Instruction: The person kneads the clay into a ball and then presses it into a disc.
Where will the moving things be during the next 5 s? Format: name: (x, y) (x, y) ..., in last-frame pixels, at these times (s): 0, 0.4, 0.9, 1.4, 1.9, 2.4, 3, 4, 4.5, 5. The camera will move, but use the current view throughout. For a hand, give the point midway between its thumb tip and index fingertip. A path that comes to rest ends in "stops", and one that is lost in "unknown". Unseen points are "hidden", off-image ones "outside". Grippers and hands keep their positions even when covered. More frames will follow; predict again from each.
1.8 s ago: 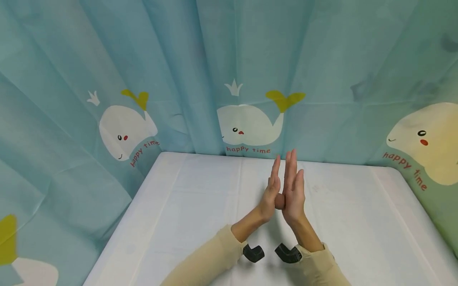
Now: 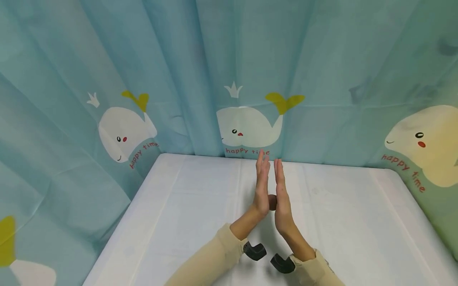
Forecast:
brown clay lump: (273, 203) (278, 201) (279, 200) (276, 203) (274, 203) (277, 201) (277, 202) (273, 200) (281, 196) (273, 197)
left hand: (264, 159) (271, 166) (272, 163) (270, 160) (268, 158) (270, 164) (271, 169) (266, 156) (272, 162) (266, 157)
right hand: (282, 171) (289, 163) (293, 163) (289, 168) (286, 171) (287, 168) (288, 163) (286, 171) (297, 156) (286, 170)

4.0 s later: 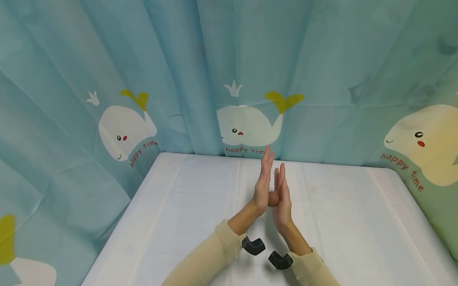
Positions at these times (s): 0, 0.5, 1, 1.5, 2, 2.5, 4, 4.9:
brown clay lump: (273, 199) (281, 194) (273, 196) (279, 197) (278, 197) (283, 196) hidden hidden
left hand: (266, 155) (272, 161) (266, 156) (272, 163) (271, 161) (274, 161) (254, 176) (246, 174)
right hand: (286, 170) (296, 155) (286, 169) (287, 160) (293, 164) (298, 164) (311, 177) (309, 179)

